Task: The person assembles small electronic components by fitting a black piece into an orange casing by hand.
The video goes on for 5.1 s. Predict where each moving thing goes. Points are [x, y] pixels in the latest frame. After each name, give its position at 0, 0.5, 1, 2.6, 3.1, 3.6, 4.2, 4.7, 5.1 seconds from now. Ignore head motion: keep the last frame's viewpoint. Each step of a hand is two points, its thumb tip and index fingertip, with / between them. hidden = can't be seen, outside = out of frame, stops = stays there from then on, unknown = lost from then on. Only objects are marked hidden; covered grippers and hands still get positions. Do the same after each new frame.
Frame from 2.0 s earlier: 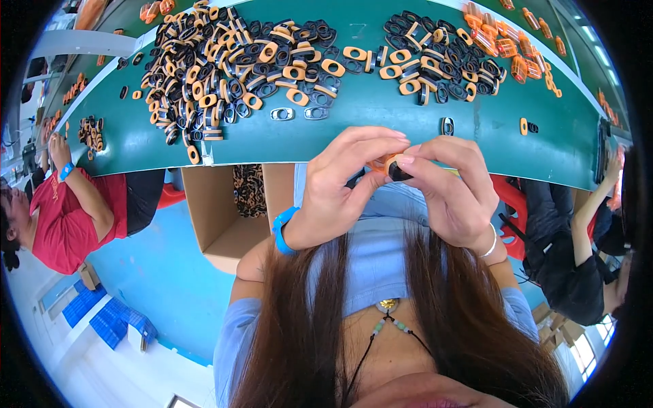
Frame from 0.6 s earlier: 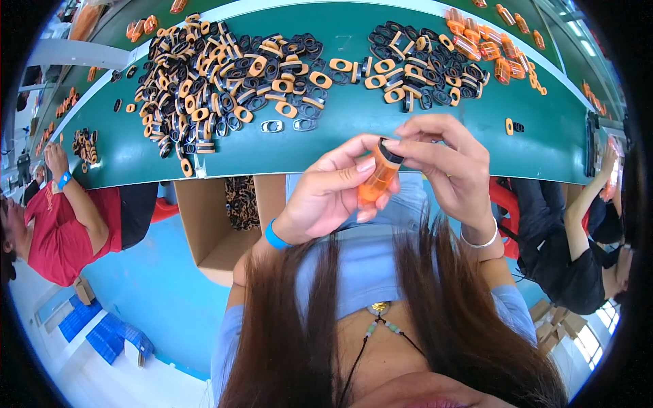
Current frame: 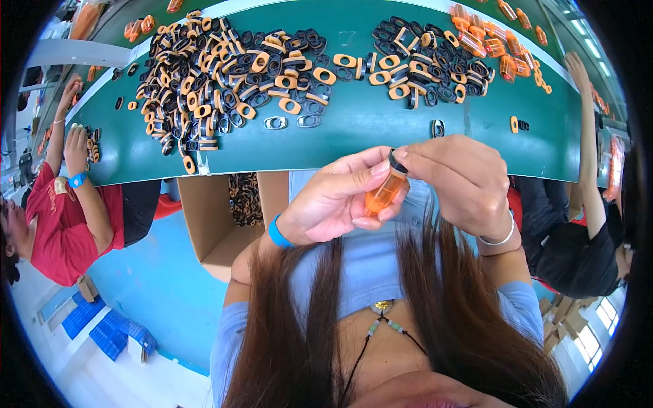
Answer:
translucent orange casing: [387, 190] [384, 185] [373, 163] [308, 35] outside outside outside hidden hidden
black and orange oval cap: [399, 163] [397, 158] [383, 141] [329, 23] hidden hidden hidden hidden hidden
translucent orange casing: hidden hidden hidden outside outside outside [298, 95] [332, 130] [354, 137]
black and orange oval cap: hidden hidden hidden hidden hidden hidden [372, 125] [374, 123] [397, 120]
left hand: [381, 159]/[408, 160] [387, 158]/[401, 160] [380, 149]/[388, 137] [341, 40]/[337, 32] outside outside [308, 109]/[307, 71] [341, 145]/[340, 109] [362, 152]/[362, 116]
right hand: [426, 170]/[411, 157] [430, 169]/[412, 156] [417, 156]/[396, 141] [405, 13]/[375, 12] [421, 34]/[404, 33] [355, 46]/[344, 32] [391, 136]/[372, 118] [385, 127]/[374, 109] [408, 121]/[383, 103]

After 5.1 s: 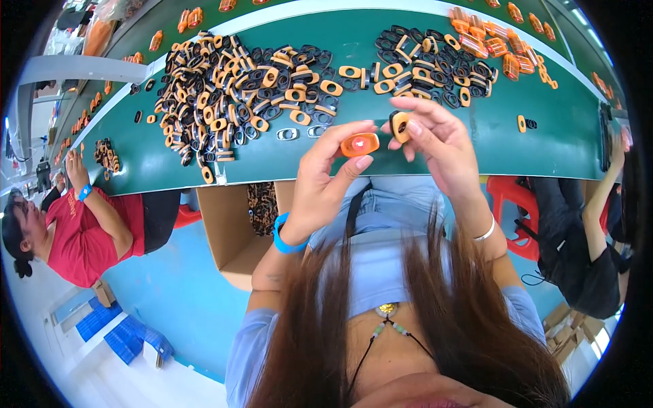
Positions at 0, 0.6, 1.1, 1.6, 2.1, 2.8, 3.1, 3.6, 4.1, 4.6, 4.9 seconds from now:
translucent orange casing: [360, 145] [371, 158] [370, 155] [374, 153] [375, 158] [373, 164] [374, 165] [380, 171] [383, 171] [378, 177] [378, 184]
black and orange oval cap: [400, 126] [410, 154] [417, 139] [409, 156] [397, 164] [395, 165] [397, 164] [409, 176] [405, 170] [392, 152] [394, 160]
left hand: [368, 159]/[367, 125] [376, 170]/[378, 136] [378, 168]/[380, 136] [375, 166]/[381, 136] [377, 170]/[385, 139] [378, 174]/[391, 142] [381, 175]/[393, 142] [380, 178]/[392, 151] [378, 179]/[388, 147] [371, 143]/[398, 158] [375, 147]/[403, 161]
right hand: [410, 127]/[386, 111] [413, 165]/[419, 139] [427, 144]/[409, 114] [412, 163]/[411, 142] [408, 172]/[402, 154] [399, 176]/[397, 154] [401, 178]/[398, 153] [416, 183]/[413, 166] [412, 176]/[404, 154] [414, 159]/[402, 144] [420, 164]/[404, 153]

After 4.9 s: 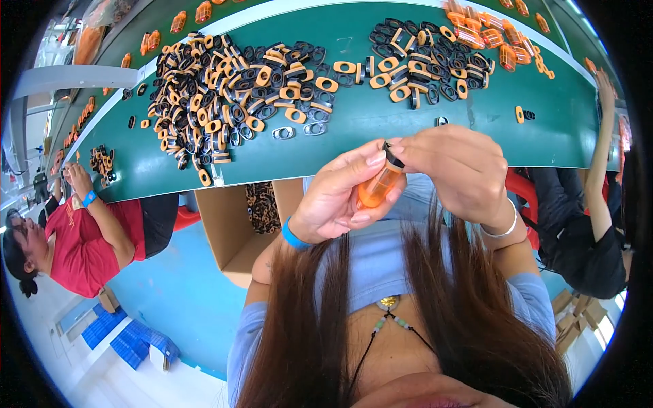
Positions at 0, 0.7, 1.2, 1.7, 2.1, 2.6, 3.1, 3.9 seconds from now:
translucent orange casing: [380, 184] [401, 186] [406, 199] [367, 97] outside outside stops
black and orange oval cap: [394, 157] [418, 178] hidden hidden hidden hidden hidden hidden
translucent orange casing: hidden hidden hidden hidden hidden hidden outside [247, 72]
left hand: [374, 144]/[402, 157] [420, 199]/[414, 164] [423, 213]/[417, 175] [394, 112]/[382, 96] outside [219, 7]/outside outside [211, 79]/[226, 39]
right hand: [420, 161]/[403, 150] [378, 125]/[348, 124] [384, 140]/[358, 130] [420, 59]/[395, 39] [429, 61]/[415, 50] [448, 40]/[435, 25] unknown

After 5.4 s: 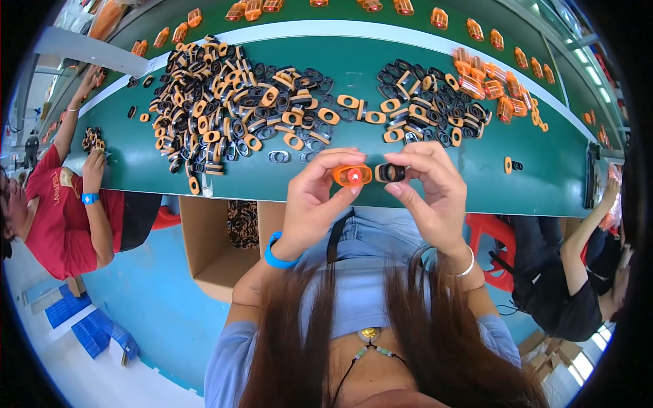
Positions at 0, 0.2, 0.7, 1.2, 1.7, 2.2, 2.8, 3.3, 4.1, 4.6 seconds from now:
translucent orange casing: [352, 175] [364, 179] [370, 186] [372, 194] [367, 198] [340, 192] [323, 190] [319, 183] [343, 187] [364, 200]
black and orange oval cap: [390, 173] [394, 180] [393, 193] [388, 200] [382, 202] [362, 198] [344, 185] [342, 172] [364, 175] [380, 176]
left hand: [358, 190]/[359, 161] [370, 192]/[373, 161] [376, 199]/[383, 170] [379, 206]/[391, 177] [371, 207]/[386, 178] [349, 198]/[355, 174] [337, 197]/[334, 176] [332, 191]/[326, 170] [352, 191]/[354, 164] [359, 169]/[387, 171]
right hand: [390, 187]/[391, 158] [394, 195]/[395, 167] [400, 202]/[404, 187] [393, 212]/[396, 193] [391, 213]/[396, 195] [379, 209]/[382, 193] [358, 196]/[358, 179] [350, 187]/[351, 169] [375, 195]/[369, 165] [397, 187]/[388, 175]

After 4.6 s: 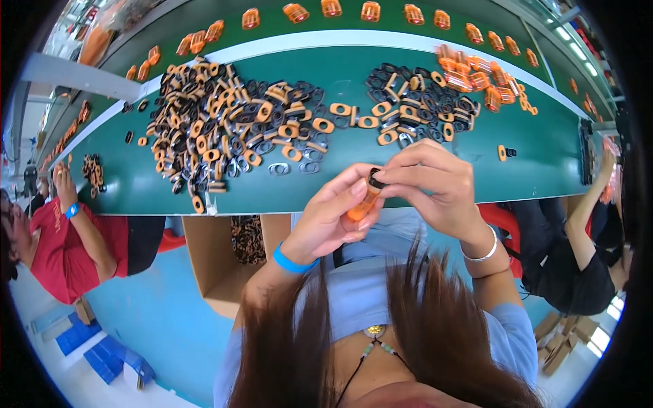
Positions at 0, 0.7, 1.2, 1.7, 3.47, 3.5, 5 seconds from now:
translucent orange casing: [363, 203] [353, 209] [336, 214] [336, 217] [341, 206] [342, 206] [331, 229]
black and orange oval cap: [377, 178] [355, 193] [344, 190] [341, 192] [377, 202] [377, 202] [344, 231]
left hand: [355, 174]/[383, 173] [345, 197]/[365, 184] [312, 189]/[363, 195] [314, 202]/[352, 203] [351, 229]/[347, 184] [356, 230]/[338, 179] [340, 219]/[336, 204]
right hand: [394, 187]/[384, 176] [385, 205]/[366, 193] [322, 153]/[300, 149] [343, 211]/[329, 192] [381, 208]/[371, 191] [380, 210]/[372, 191] [352, 236]/[344, 225]

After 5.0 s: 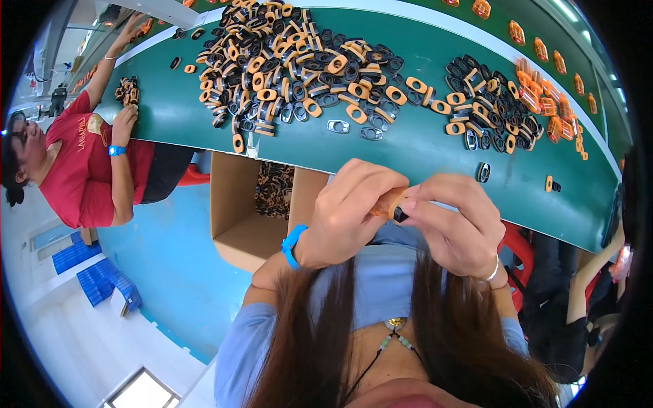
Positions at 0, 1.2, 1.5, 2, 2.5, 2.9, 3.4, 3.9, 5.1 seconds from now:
translucent orange casing: [386, 204] [381, 199] [379, 209] [384, 212] [380, 208] [379, 219] [391, 224] [392, 229] [348, 54]
black and orange oval cap: [401, 210] [398, 174] [398, 185] [401, 187] [396, 185] [394, 190] hidden hidden [363, 43]
left hand: [396, 196]/[400, 180] [365, 152]/[406, 184] [368, 161]/[398, 203] [379, 170]/[406, 209] [376, 171]/[402, 209] [379, 181]/[405, 199] [412, 237]/[411, 207] [412, 243]/[407, 215] [365, 67]/[354, 25]
right hand: [407, 217]/[410, 205] [421, 183]/[414, 167] [427, 193]/[418, 180] [437, 199]/[426, 187] [433, 198]/[420, 184] [430, 202]/[414, 189] [372, 156]/[339, 149] [365, 170]/[330, 169] [490, 112]/[469, 130]

